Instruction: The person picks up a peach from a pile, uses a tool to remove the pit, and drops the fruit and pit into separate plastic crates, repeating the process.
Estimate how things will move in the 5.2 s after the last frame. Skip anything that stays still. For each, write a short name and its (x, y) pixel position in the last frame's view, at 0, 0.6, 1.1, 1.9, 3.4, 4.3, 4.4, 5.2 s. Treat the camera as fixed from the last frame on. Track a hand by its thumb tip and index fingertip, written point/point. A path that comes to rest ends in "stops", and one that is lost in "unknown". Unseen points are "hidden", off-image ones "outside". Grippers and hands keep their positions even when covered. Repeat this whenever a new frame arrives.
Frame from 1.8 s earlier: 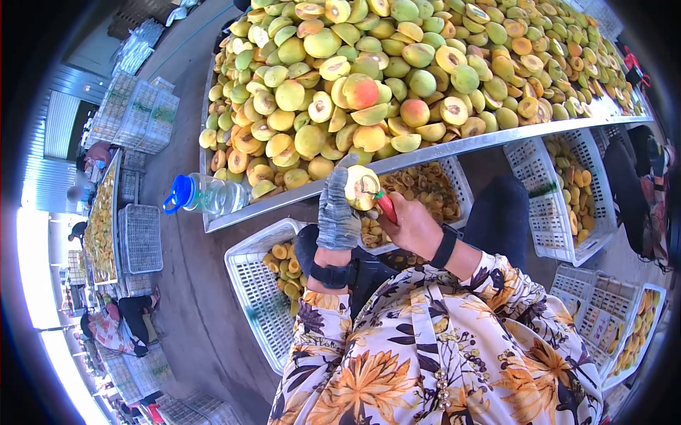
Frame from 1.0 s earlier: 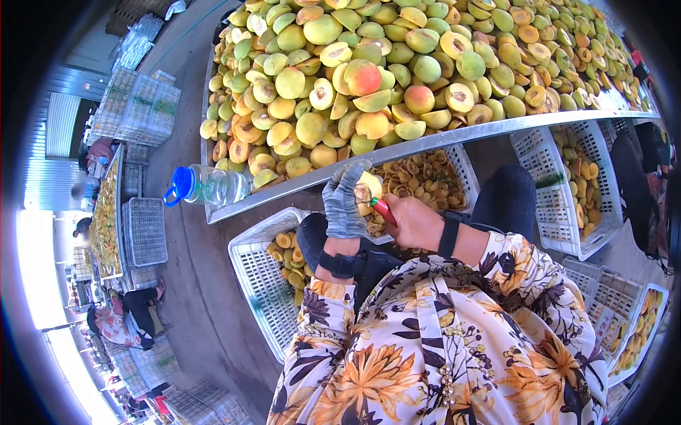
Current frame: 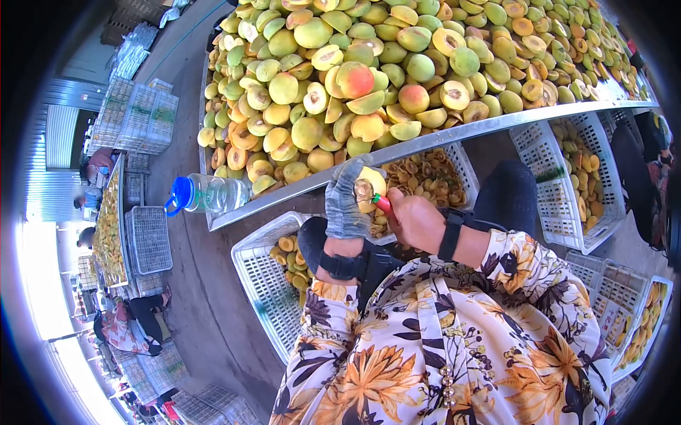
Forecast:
red-handled pitting tool: (382, 203) (394, 196) (389, 215) (407, 207) (385, 199) (377, 219) (378, 220) (396, 214)
yellow peach half: (369, 188) (380, 175) (377, 192) hidden hidden hidden hidden hidden
yellow peach half: (320, 160) (320, 160) (320, 160) (320, 160) (364, 178) (370, 193) (370, 193) hidden
left hand: (353, 166)/(364, 159) (355, 161)/(362, 149) (370, 166)/(379, 161) (276, 216)/(259, 208) (333, 170)/(349, 156) (354, 173)/(368, 171) (356, 172)/(374, 172) (301, 151)/(283, 144)
right hand: (393, 220)/(394, 207) (396, 210)/(401, 201) (395, 228)/(393, 217) (406, 227)/(417, 214) (385, 213)/(391, 199) (379, 246)/(377, 243) (374, 247)/(371, 247) (395, 227)/(404, 215)

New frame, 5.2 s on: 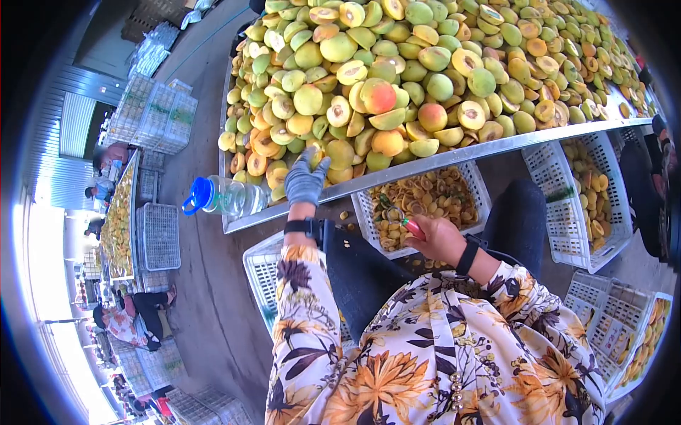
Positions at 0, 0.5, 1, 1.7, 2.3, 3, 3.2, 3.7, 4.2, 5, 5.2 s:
red-handled pitting tool: (412, 227) (378, 218) (405, 216) (398, 231) (394, 238) (398, 230) (417, 203) (423, 202) (414, 185) (393, 222) (397, 227)
yellow-green peach half: (338, 154) (347, 202) (398, 194) (392, 205) (392, 217) (388, 211) (371, 215) hidden hidden hidden hidden
yellow-green peach half: hidden (354, 168) (354, 168) (354, 168) (354, 168) (354, 168) (354, 168) (354, 168) (372, 201) (375, 202) (383, 205)
left hand: (322, 162)/(305, 154) (316, 185)/(347, 185) (371, 186)/(374, 172) (379, 187)/(382, 182) (383, 196)/(389, 193) (364, 187)/(385, 189) (339, 194)/(367, 192) (337, 182)/(318, 173) (380, 218)/(370, 182) (343, 189)/(364, 181) (354, 186)/(378, 182)
right hand: (410, 241)/(419, 230) (378, 231)/(387, 219) (403, 230)/(411, 221) (395, 256)/(392, 253) (391, 264)/(386, 261) (395, 255)/(390, 253) (407, 229)/(404, 228) (416, 220)/(426, 225) (402, 198)/(397, 199) (389, 238)/(396, 229) (396, 241)/(399, 231)

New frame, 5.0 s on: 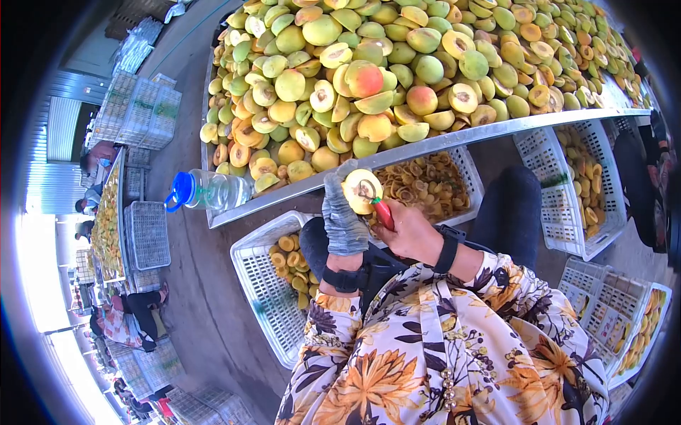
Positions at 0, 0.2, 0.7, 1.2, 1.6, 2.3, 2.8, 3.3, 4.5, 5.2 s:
red-handled pitting tool: (382, 211) (386, 216) (386, 215) (379, 227) (398, 213) (387, 218) (379, 180) (380, 209) (376, 228) (410, 197)
yellow-green peach half: (362, 190) (371, 194) (368, 195) (371, 205) (330, 212) hidden hidden hidden hidden hidden
yellow peach half: (264, 168) (264, 168) (264, 168) (264, 168) (264, 168) (274, 183) (350, 193) (358, 193) (361, 209) (323, 217)
left hand: (328, 178)/(350, 168) (340, 174)/(364, 169) (346, 177)/(367, 169) (360, 182)/(375, 181) (314, 197)/(318, 190) (272, 175)/(267, 171) (316, 184)/(339, 165) (332, 181)/(349, 167) (349, 181)/(370, 185) (294, 199)/(321, 194)
right hand: (378, 228)/(385, 218) (386, 231)/(389, 220) (385, 242)/(384, 239) (380, 252)/(375, 250) (396, 243)/(388, 244) (380, 236)/(385, 219) (352, 198)/(360, 191) (375, 223)/(385, 215) (374, 254)/(370, 255) (410, 216)/(418, 201)

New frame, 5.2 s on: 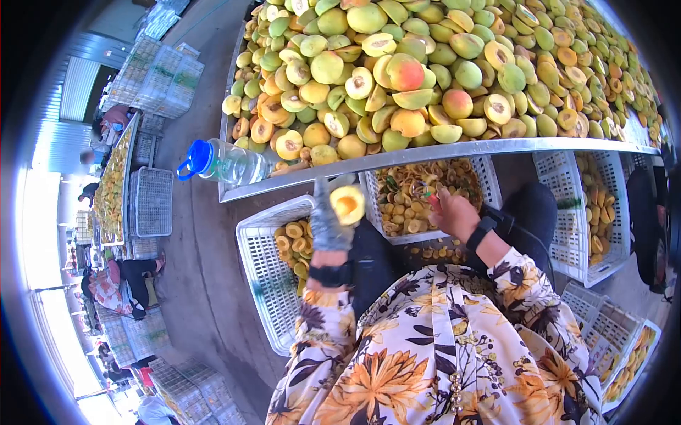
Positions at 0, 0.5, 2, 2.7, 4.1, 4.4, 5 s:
red-handled pitting tool: (433, 198) (416, 221) (412, 188) (413, 205) (436, 195) (433, 211) (404, 183)
yellow peach half: (325, 155) (325, 151) (387, 165) (400, 180) (357, 195) hidden hidden
orange-yellow peach half: (288, 145) (288, 145) (288, 145) (288, 145) (288, 145) (288, 145) (327, 155)
left hand: (319, 182)/(346, 182) (339, 153)/(322, 144) (356, 145)/(389, 140) (388, 143)/(412, 162) (332, 172)/(355, 173) (284, 185)/(267, 179) (327, 154)/(312, 142)
right hand: (431, 217)/(440, 203) (416, 233)/(423, 227) (408, 200)/(418, 191) (415, 218)/(416, 207) (426, 222)/(418, 216) (435, 223)/(442, 214) (389, 200)/(399, 178)

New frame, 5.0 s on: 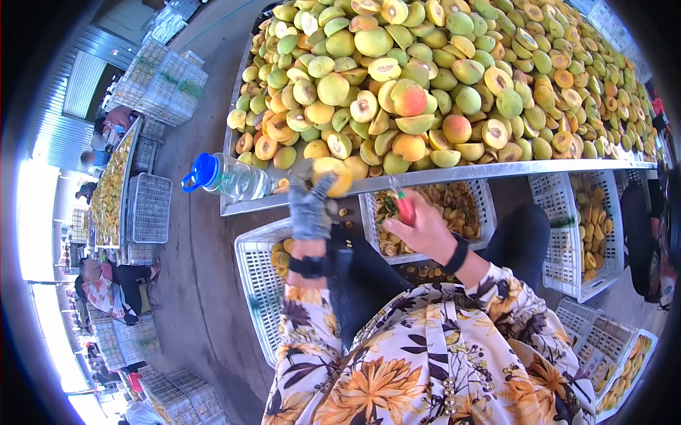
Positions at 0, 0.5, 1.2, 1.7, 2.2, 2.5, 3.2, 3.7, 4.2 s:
red-handled pitting tool: (404, 206) (412, 218) (419, 242) (406, 249) (403, 254) (399, 253) (404, 256) (446, 209) (421, 232)
orange-yellow peach half: (331, 176) (388, 226) (411, 223) (401, 229) (399, 232) (396, 233) (399, 235) (382, 209) hidden
peach pit with flesh: hidden hidden hidden hidden hidden hidden hidden (425, 189) (437, 173)
left hand: (332, 176)/(317, 162) (368, 208)/(387, 209) (400, 212)/(400, 201) (394, 207)/(399, 205) (391, 209)/(397, 209) (390, 209)/(397, 210) (394, 204)/(403, 206) (353, 185)/(375, 185) (306, 212)/(291, 203)
right hand: (390, 222)/(400, 201) (406, 233)/(412, 216) (415, 254)/(419, 247) (409, 265)/(407, 256) (399, 279)/(399, 277) (399, 278)/(397, 276) (401, 281)/(394, 279) (434, 235)/(427, 234) (418, 249)/(427, 229)

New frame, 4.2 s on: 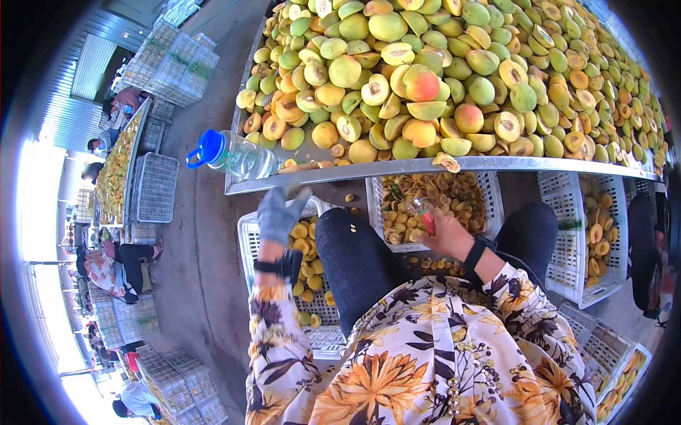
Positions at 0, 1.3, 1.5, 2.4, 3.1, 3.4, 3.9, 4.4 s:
red-handled pitting tool: (427, 221) (422, 190) (418, 213) (411, 236) (430, 234) (420, 227) (432, 233) (434, 222)
orange-yellow peach half: (325, 135) (389, 192) (397, 193) (405, 210) (355, 215) hidden hidden hidden
left hand: (311, 193)/(296, 184) (375, 174)/(391, 183) (388, 182)/(383, 173) (394, 187)/(403, 186) (332, 189)/(357, 193) (315, 194)/(300, 189) (369, 153)/(349, 133) (362, 158)/(340, 132)
right hand: (422, 238)/(433, 219) (409, 203)/(422, 190) (411, 226)/(423, 217) (409, 250)/(410, 247) (435, 243)/(440, 231) (422, 240)/(429, 231) (432, 241)/(431, 222) (432, 234)/(435, 211)

